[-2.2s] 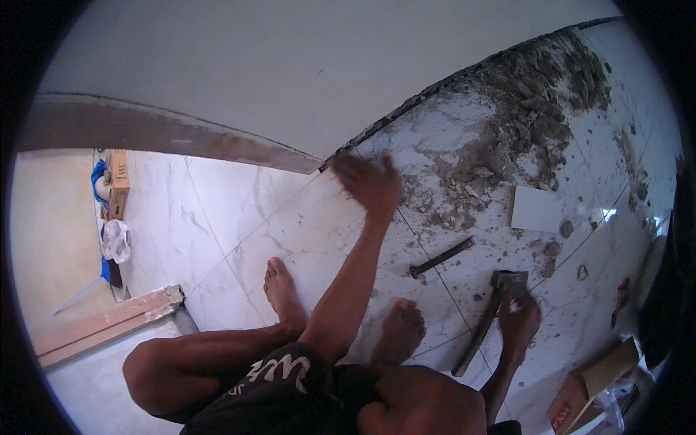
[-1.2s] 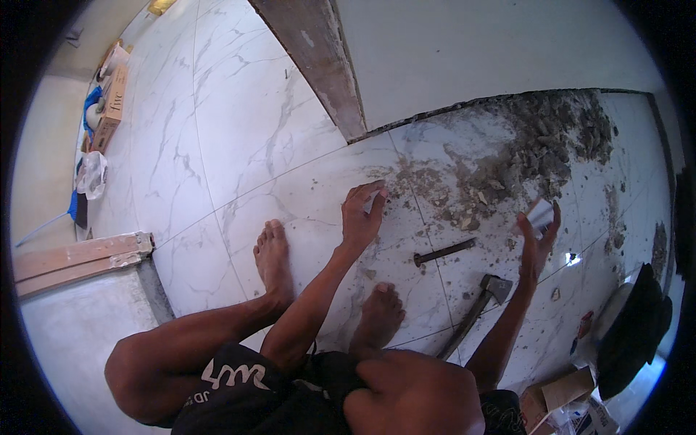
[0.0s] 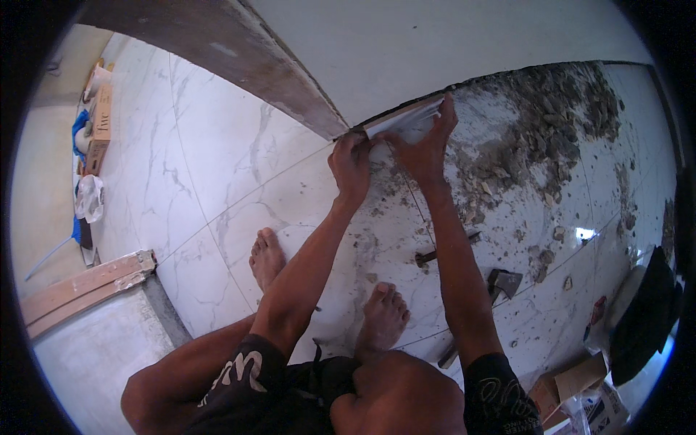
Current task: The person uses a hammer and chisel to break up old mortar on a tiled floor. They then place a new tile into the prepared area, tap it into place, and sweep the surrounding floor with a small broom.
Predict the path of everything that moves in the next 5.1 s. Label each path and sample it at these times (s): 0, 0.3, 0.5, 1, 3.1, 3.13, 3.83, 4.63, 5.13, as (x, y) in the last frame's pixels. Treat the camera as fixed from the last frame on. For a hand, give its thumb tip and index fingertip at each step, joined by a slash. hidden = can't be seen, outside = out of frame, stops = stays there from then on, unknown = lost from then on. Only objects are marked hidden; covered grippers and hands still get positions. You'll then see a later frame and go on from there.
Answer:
white tile piece: (405, 117) (412, 106) (409, 105) (411, 104) hidden hidden hidden (413, 112) (411, 113)
left hand: (365, 144)/(364, 139) (371, 131)/(371, 124) (364, 130)/(363, 121) (374, 124)/(369, 120) (374, 141)/(372, 138) (374, 139)/(372, 136) (377, 138)/(374, 133) stops
right hand: (384, 136)/(445, 96) (410, 117)/(455, 85) (412, 113)/(450, 85) (423, 105)/(448, 87) (430, 118)/(444, 110) (430, 116)/(444, 108) (429, 114)/(443, 107) (430, 108)/(444, 101) (431, 108)/(446, 100)

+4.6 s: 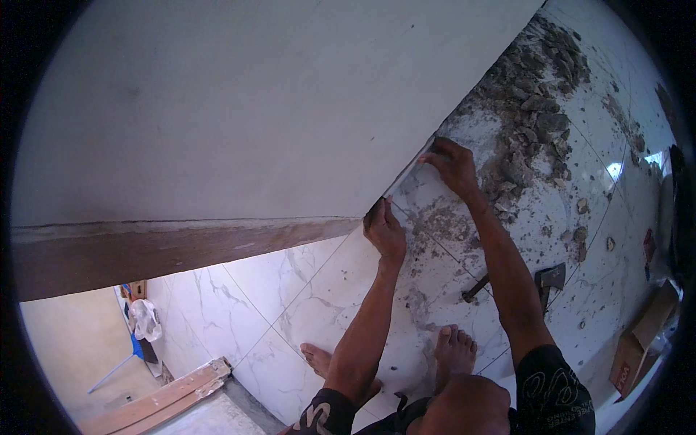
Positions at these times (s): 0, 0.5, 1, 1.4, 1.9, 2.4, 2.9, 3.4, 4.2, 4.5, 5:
white tile piece: (409, 169) (408, 170) (403, 172) (391, 185) (390, 185) (394, 184) (393, 188) hidden hidden hidden hidden
left hand: (385, 202)/(385, 199) (385, 203)/(385, 199) (378, 207)/(378, 204) (371, 216)/(369, 212) (368, 219)/(367, 214) (371, 219)/(369, 213) (376, 218)/(373, 210) (390, 220)/(384, 210) (390, 222)/(378, 210) (389, 222)/(372, 208) (395, 222)/(374, 205)
right hand: (421, 158)/(430, 144) (422, 157)/(431, 142) (421, 160)/(425, 145) (411, 172)/(416, 154) (407, 174)/(414, 155) (415, 170)/(419, 153) (422, 167)/(423, 155) (441, 153)/(444, 143) (447, 152)/(457, 149) (436, 156)/(449, 161) (447, 152)/(457, 152)

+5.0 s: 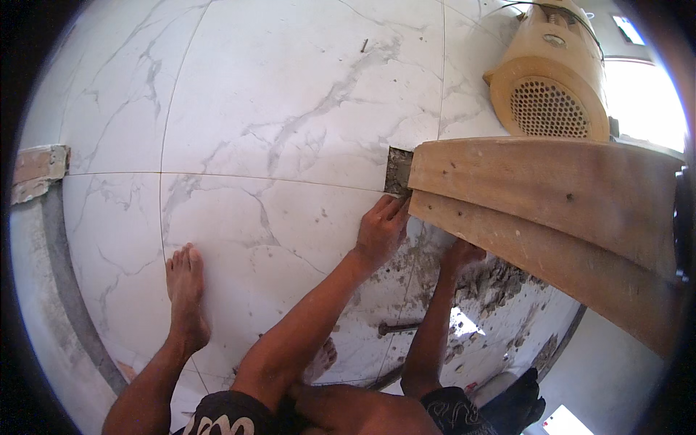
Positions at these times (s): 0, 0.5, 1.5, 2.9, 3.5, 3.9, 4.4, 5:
left hand: (399, 223)/(411, 197) (402, 222)/(413, 201) (412, 212)/(404, 197) (406, 212)/(404, 192) (411, 213)/(406, 198) (412, 212)/(402, 196) stops
right hand: (470, 226)/(469, 231) (472, 222)/(475, 219) (467, 218)/(474, 212) (461, 214)/(470, 208) stops

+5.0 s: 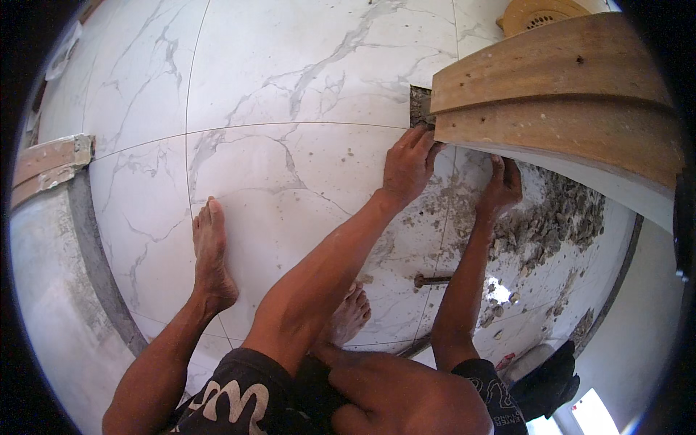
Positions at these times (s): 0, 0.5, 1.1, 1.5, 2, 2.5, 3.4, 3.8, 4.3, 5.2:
white tile piece: hidden hidden hidden hidden hidden hidden (490, 153) (490, 155) (515, 212) (523, 255)
metal chisel: (439, 279) (439, 279) (439, 279) (439, 279) (439, 279) (439, 279) (439, 279) (439, 279) (439, 279) (450, 267)
hatchet-style hammer: (420, 345) (420, 345) (420, 345) (420, 345) (420, 345) (420, 345) (420, 345) (420, 345) (420, 345) (462, 333)
left hand: (442, 146)/(440, 131) (440, 148)/(440, 136) (438, 150)/(440, 142) (435, 153)/(439, 145) (432, 155)/(441, 143) (438, 145)/(437, 139) (442, 137)/(438, 133) (449, 133)/(441, 127) (491, 190)/(487, 179) (427, 265)/(435, 250)
right hand: (497, 158)/(504, 154) (497, 160)/(504, 155) (496, 160)/(501, 156) (496, 164)/(502, 158) (498, 161)/(506, 156) (492, 158)/(497, 153) (486, 152)/(498, 148) (488, 150)/(503, 147) (522, 204)/(531, 208) (443, 319)/(451, 320)

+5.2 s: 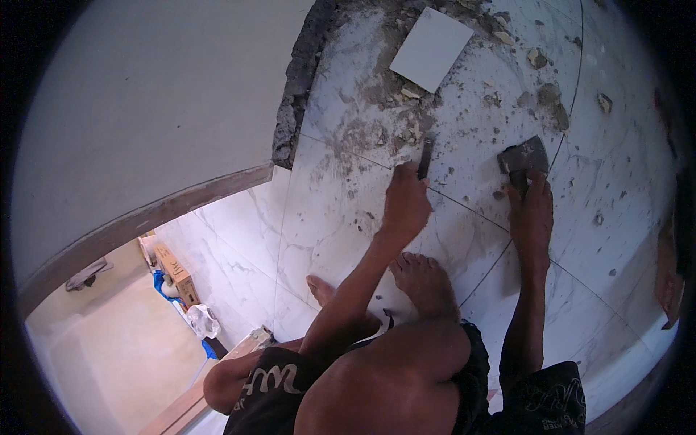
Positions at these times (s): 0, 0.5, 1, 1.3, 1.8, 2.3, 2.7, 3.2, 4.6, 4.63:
metal chisel: (425, 161) (331, 169) (325, 172) (313, 166) (313, 164) (313, 162) (313, 162) (310, 164) (319, 174) (324, 172)
hatchet-style hammer: (522, 183) (497, 163) (385, 192) (374, 204) (374, 206) (362, 212) (364, 209) (375, 211) (381, 201) (389, 194)
left hand: (422, 181)/(412, 166) (331, 161)/(336, 157) (312, 161)/(316, 164) (309, 156)/(309, 158) (310, 154)/(308, 154) (311, 153)/(309, 153) (311, 153)/(308, 152) (306, 155)/(305, 154) (319, 163)/(322, 164) (328, 165)/(330, 167)
right hand: (513, 186)/(531, 173) (512, 140)/(505, 136) (372, 186)/(379, 182) (353, 201)/(363, 204) (354, 203)/(362, 203) (348, 211)/(355, 205) (348, 211)/(356, 205) (353, 211)/(363, 205) (361, 200)/(372, 200) (370, 192)/(381, 193)

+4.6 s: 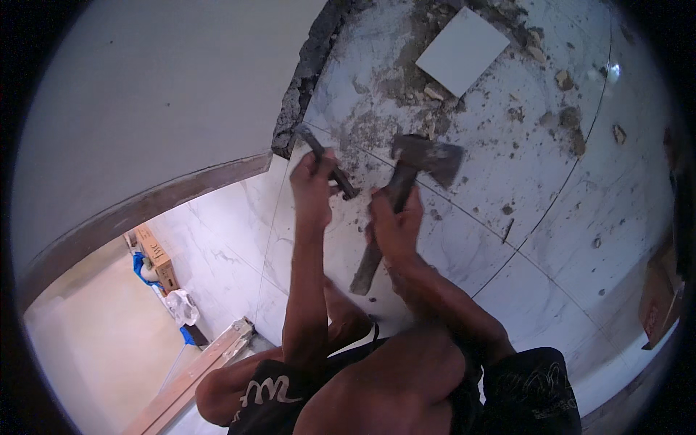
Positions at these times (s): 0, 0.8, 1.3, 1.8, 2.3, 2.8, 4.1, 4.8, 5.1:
white tile piece: (462, 51) (462, 51) (462, 51) (461, 46) (380, 56) (364, 81) (319, 83) stops
metal chisel: (327, 162) (424, 174) stops
hatchet-style hammer: (397, 192) (545, 161) (522, 164) stops
left hand: (332, 154)/(333, 155) (318, 156)/(285, 171) (341, 119)/(307, 127) (371, 135)/(352, 124) (402, 99)/(388, 75) (360, 88)/(324, 81) (308, 125)/(306, 121) stops
right hand: (377, 189)/(388, 190) (539, 164)/(558, 154) (484, 75)/(516, 36) (449, 77)/(465, 10) (363, 73)/(406, 3) (347, 109)/(398, 24) (334, 81)/(336, 44) (334, 67)/(338, 44) (338, 65)/(343, 39)

